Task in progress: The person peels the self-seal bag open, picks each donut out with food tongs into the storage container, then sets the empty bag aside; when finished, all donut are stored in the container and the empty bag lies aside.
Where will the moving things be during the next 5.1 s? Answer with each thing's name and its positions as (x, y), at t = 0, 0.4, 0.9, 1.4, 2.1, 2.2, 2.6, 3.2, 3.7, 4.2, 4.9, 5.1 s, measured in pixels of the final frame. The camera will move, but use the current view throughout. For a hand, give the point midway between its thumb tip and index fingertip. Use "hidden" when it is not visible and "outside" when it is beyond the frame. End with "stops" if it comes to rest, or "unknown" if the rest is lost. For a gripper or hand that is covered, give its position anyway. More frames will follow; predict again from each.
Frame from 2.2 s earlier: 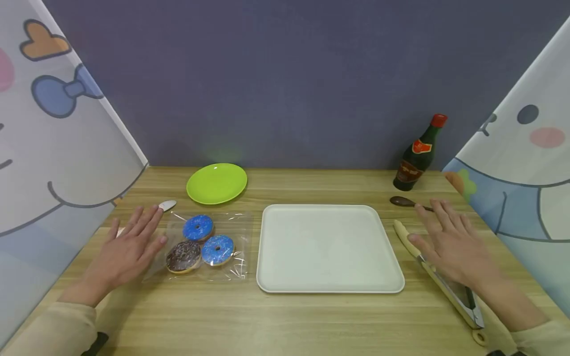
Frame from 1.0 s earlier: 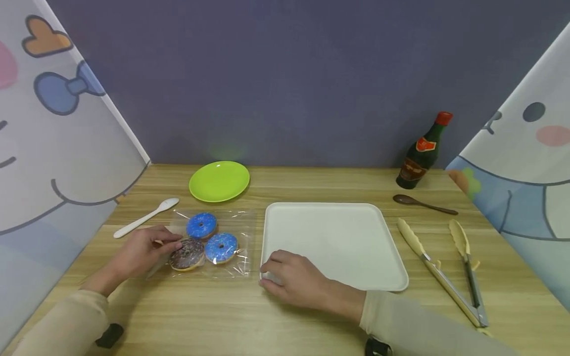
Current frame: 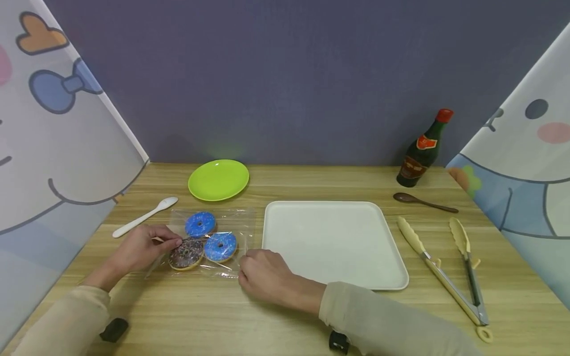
right hand: (245, 281) (252, 280) (257, 279) (244, 254) (253, 249) (255, 248) (258, 247) (248, 233) (254, 230) (256, 230) (251, 223) (256, 220)

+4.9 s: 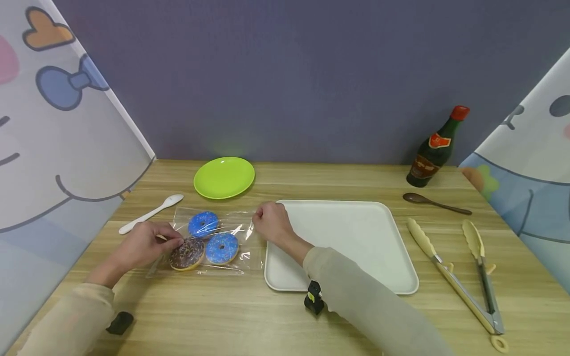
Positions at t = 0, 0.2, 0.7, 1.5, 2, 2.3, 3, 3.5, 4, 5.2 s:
metal food tongs with yellow tips: (463, 276) (463, 276) (463, 276) (463, 276) (463, 276) (463, 276) (467, 277) (470, 276) (474, 272) (411, 257)
right hand: (256, 223) (261, 219) (262, 220) (307, 276) (407, 270) (459, 270) (474, 286) (486, 284) (492, 288) (421, 267)

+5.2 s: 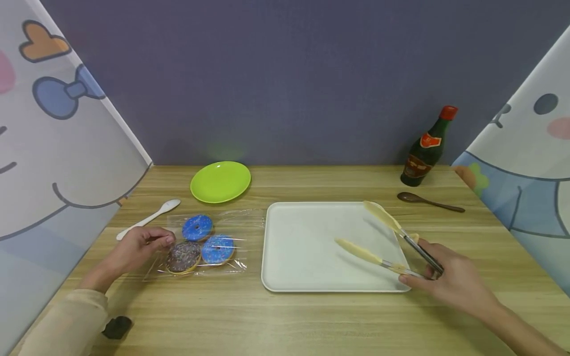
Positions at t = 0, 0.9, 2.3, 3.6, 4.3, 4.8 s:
metal food tongs with yellow tips: (397, 251) (304, 244) (284, 248) (282, 248) (277, 249) (278, 250)
right hand: (415, 264) (317, 254) (296, 258) (294, 258) (289, 263) (292, 267)

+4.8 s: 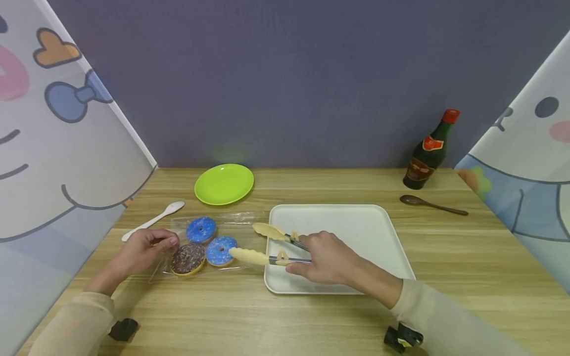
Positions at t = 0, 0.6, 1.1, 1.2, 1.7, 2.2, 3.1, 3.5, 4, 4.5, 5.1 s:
metal food tongs with yellow tips: (281, 249) (277, 249) (276, 250) (276, 250) (279, 250) (277, 248) (272, 253) (268, 255) (270, 253) (278, 253) (276, 253)
right hand: (295, 268) (290, 255) (288, 257) (289, 259) (293, 263) (288, 260) (283, 260) (280, 263) (285, 262) stops

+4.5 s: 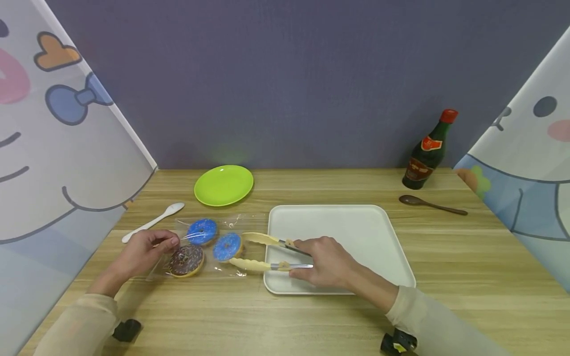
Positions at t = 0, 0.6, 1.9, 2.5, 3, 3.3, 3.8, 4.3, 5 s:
metal food tongs with yellow tips: (277, 254) (275, 254) (324, 240) (332, 236) (332, 241) (330, 237) (296, 251) (281, 249) (252, 247)
light blue sprinkled donut: (228, 247) (230, 247) (278, 218) (290, 218) stops
right hand: (290, 264) (288, 262) (337, 250) (345, 248) (346, 250) (344, 247) (310, 262) (291, 260) (264, 259)

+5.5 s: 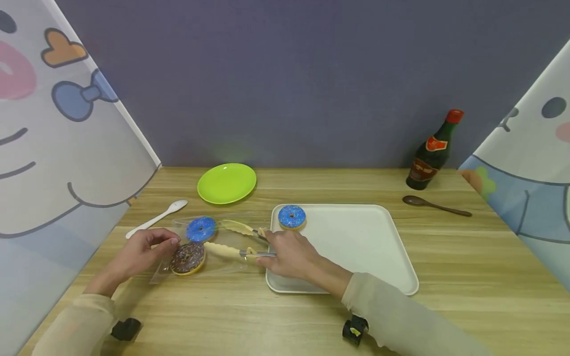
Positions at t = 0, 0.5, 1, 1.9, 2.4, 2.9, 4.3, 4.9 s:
metal food tongs with yellow tips: (247, 243) (242, 244) (242, 243) (253, 245) (266, 254) (286, 261) (374, 252) (369, 249)
deeper blue sprinkled donut: (201, 230) (201, 230) (202, 230) (210, 232) (221, 237) (238, 242) (327, 219) (327, 218)
right hand: (258, 253) (254, 258) (251, 257) (263, 258) (279, 267) (301, 276) (392, 268) (387, 263)

